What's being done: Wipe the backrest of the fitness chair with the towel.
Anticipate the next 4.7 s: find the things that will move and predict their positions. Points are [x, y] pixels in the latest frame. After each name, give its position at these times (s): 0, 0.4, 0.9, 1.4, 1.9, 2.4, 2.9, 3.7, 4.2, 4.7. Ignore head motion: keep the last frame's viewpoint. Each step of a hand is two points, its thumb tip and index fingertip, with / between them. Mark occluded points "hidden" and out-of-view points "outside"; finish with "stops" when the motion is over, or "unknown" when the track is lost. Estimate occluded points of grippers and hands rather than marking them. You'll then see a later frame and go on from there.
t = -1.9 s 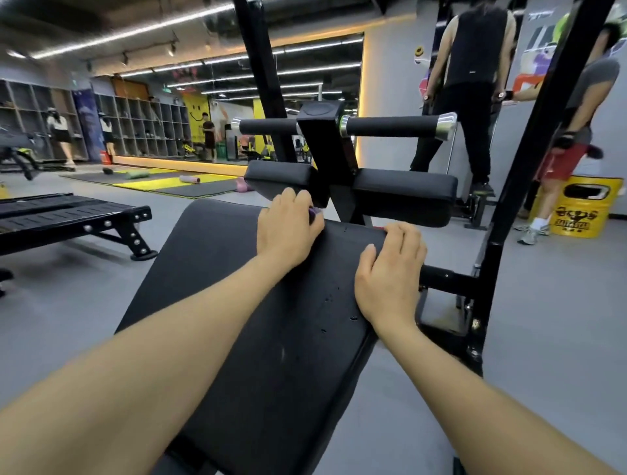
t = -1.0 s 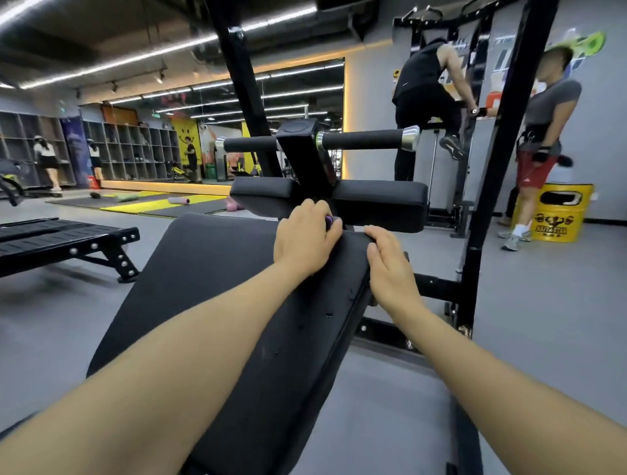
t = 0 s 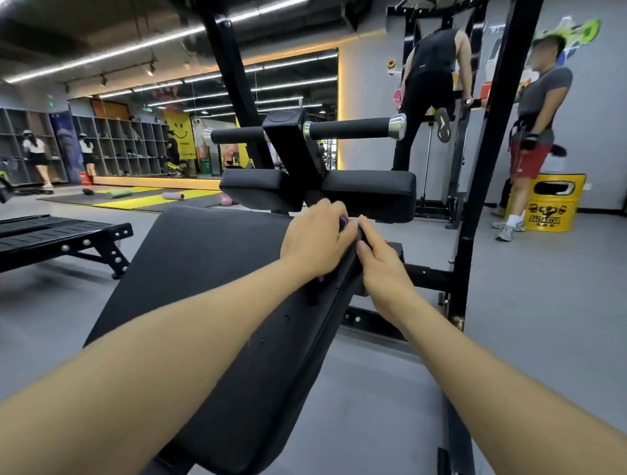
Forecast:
grey and purple towel: [343, 222] [345, 242] [336, 283] [321, 322] [292, 341] [276, 289] [238, 294] [201, 375] [197, 408] [188, 384]
left hand: [354, 214]/[340, 223] [356, 235]/[341, 242] [347, 273]/[332, 279] [323, 317]/[308, 323] [296, 328]/[281, 340] [276, 282]/[266, 292] [235, 284]/[226, 295] [204, 353]/[191, 369] [186, 356]/[175, 367] [177, 330]/[171, 337]
right hand: [357, 241]/[358, 214] [362, 261]/[365, 223] [366, 274]/[365, 226] [362, 286]/[363, 231] [341, 278]/[364, 237] [338, 280]/[366, 236] [328, 309]/[349, 261] [332, 315]/[350, 265] stops

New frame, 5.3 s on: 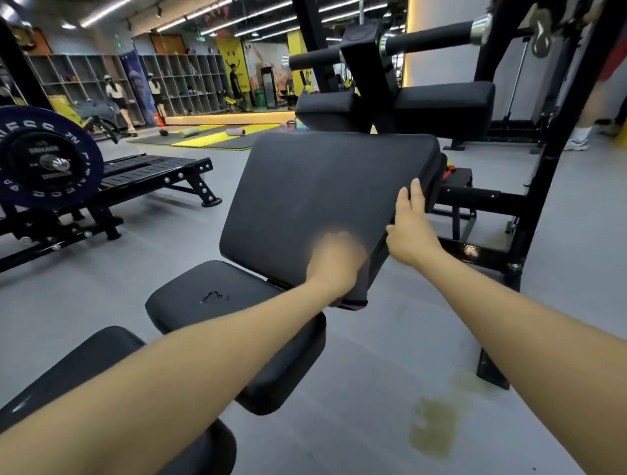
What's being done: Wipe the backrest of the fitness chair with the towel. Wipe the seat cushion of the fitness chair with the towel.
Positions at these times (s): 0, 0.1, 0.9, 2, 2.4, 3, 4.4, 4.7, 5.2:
grey and purple towel: [355, 292] [347, 244] [367, 299] [381, 194] [368, 220] [388, 189] [308, 299] [253, 275] [215, 283]
left hand: [356, 239]/[350, 254] [341, 198]/[337, 210] [375, 265]/[368, 278] [338, 251]/[346, 240] [344, 255]/[351, 240] [349, 260]/[355, 237] [280, 325]/[279, 299] [214, 332]/[207, 308] [196, 333]/[185, 310]
right hand: [396, 229]/[410, 182] [401, 230]/[410, 184] [397, 255]/[399, 213] [406, 212]/[391, 186] [394, 248]/[377, 215] [407, 201]/[397, 172] [313, 294]/[313, 274] [248, 277]/[258, 257] [230, 282]/[215, 265]

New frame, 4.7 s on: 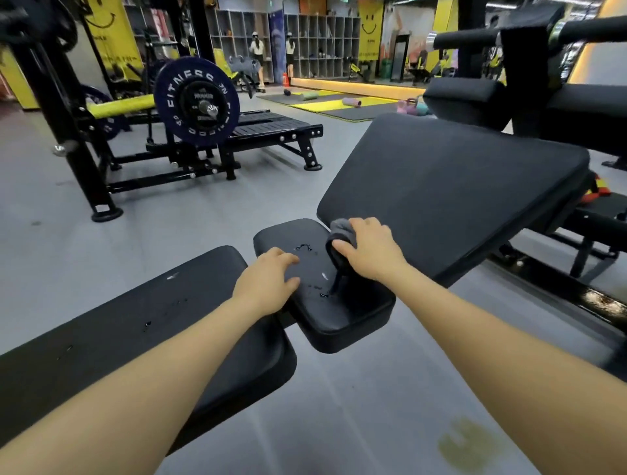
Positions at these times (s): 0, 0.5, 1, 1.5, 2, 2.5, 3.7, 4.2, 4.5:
grey and purple towel: [341, 240] [306, 238] [302, 238] [295, 224] [288, 216] [279, 219] [261, 228] [266, 228] [283, 267]
left hand: [299, 275]/[298, 255] [285, 271]/[280, 251] [284, 270]/[280, 250] [283, 269]/[281, 251] [282, 269]/[281, 251] [281, 268]/[280, 250] [280, 268]/[281, 252] [272, 266]/[269, 260] [255, 268]/[251, 267]
right hand: [337, 240]/[349, 227] [318, 241]/[309, 223] [317, 240]/[308, 231] [309, 229]/[296, 215] [301, 220]/[287, 207] [295, 220]/[281, 212] [277, 229]/[254, 214] [283, 229]/[261, 216] [300, 268]/[272, 254]

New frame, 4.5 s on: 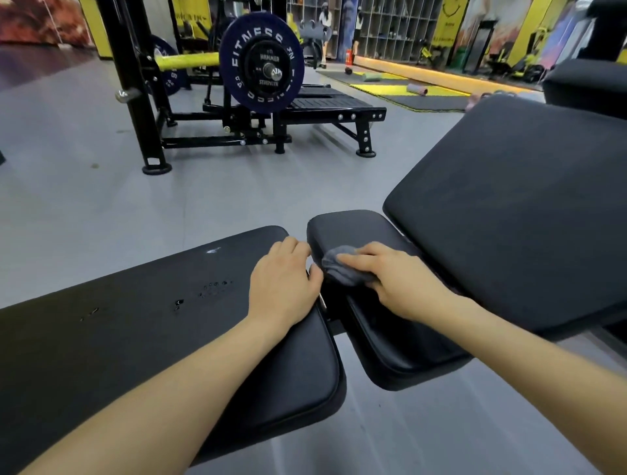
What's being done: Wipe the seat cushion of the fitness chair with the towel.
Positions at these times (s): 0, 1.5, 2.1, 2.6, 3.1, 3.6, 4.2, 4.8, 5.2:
grey and purple towel: [345, 266] [367, 225] [375, 216] [382, 223] [379, 219] [398, 243] [447, 306] [380, 242] [401, 293]
left hand: [311, 260]/[305, 259] [319, 267]/[335, 251] [321, 265]/[340, 253] [323, 267]/[341, 253] [326, 267]/[342, 254] [328, 268]/[342, 254] [355, 298]/[366, 291] [357, 300]/[366, 293] [358, 305]/[368, 292]
right hand: [366, 272]/[333, 247] [385, 235]/[367, 209] [394, 227]/[392, 206] [400, 233]/[396, 215] [394, 229]/[391, 212] [418, 253]/[408, 229] [475, 321]/[458, 299] [404, 249]/[378, 224] [433, 296]/[390, 267]

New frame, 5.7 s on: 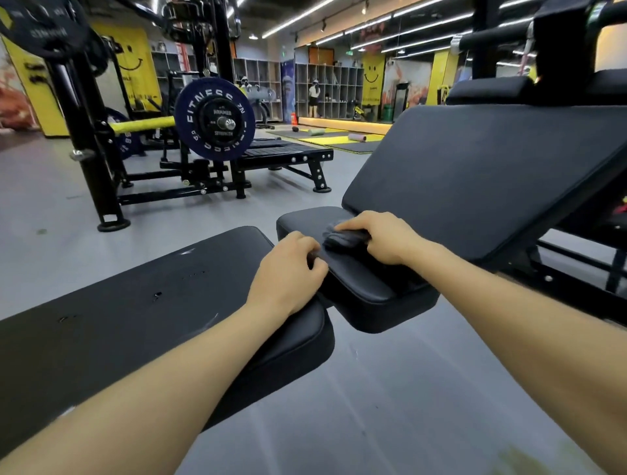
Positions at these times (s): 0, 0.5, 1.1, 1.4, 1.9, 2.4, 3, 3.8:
grey and purple towel: [344, 239] [387, 243] [372, 238] [388, 275] [411, 288] [385, 286] [378, 283] [310, 258]
left hand: [317, 255]/[320, 252] [328, 263]/[343, 257] [331, 263]/[342, 259] [330, 264]/[341, 258] [331, 265]/[340, 258] [332, 268]/[340, 258] [334, 270]/[340, 261] [260, 271]/[258, 262]
right hand: [374, 235]/[334, 223] [422, 240]/[377, 223] [401, 237]/[366, 218] [425, 271]/[376, 251] [433, 304]/[405, 263] [409, 308]/[391, 265] [405, 294]/[378, 256] [326, 269]/[299, 249]

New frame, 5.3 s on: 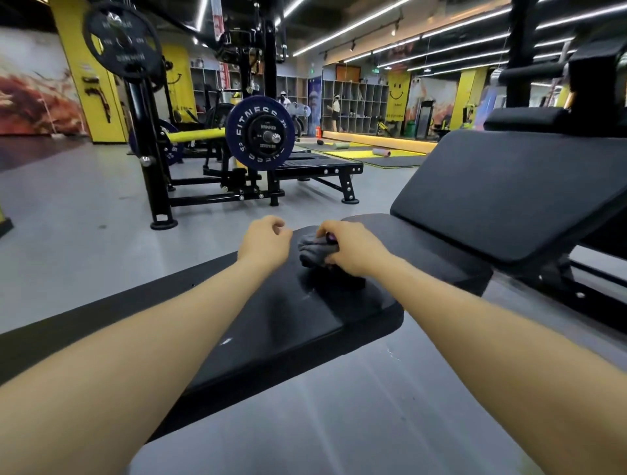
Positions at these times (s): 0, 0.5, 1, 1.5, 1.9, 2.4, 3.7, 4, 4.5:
grey and purple towel: [316, 251] [339, 256] [319, 232] [321, 235] [321, 235] [316, 239] [309, 236] [304, 256] [295, 243]
left hand: [285, 225]/[283, 221] [343, 264]/[323, 259] [320, 236]/[317, 228] [329, 225]/[324, 227] [326, 227]/[328, 220] [323, 224]/[317, 235] [305, 222]/[305, 233] [304, 239]/[307, 238] [292, 230]/[294, 234]
right hand: [328, 257]/[319, 237] [354, 241]/[341, 234] [347, 230]/[341, 233] [343, 225]/[341, 231] [344, 229]/[338, 235] [340, 230]/[337, 236] [336, 235]/[337, 240] [336, 236]/[337, 239] [330, 237]/[333, 238]

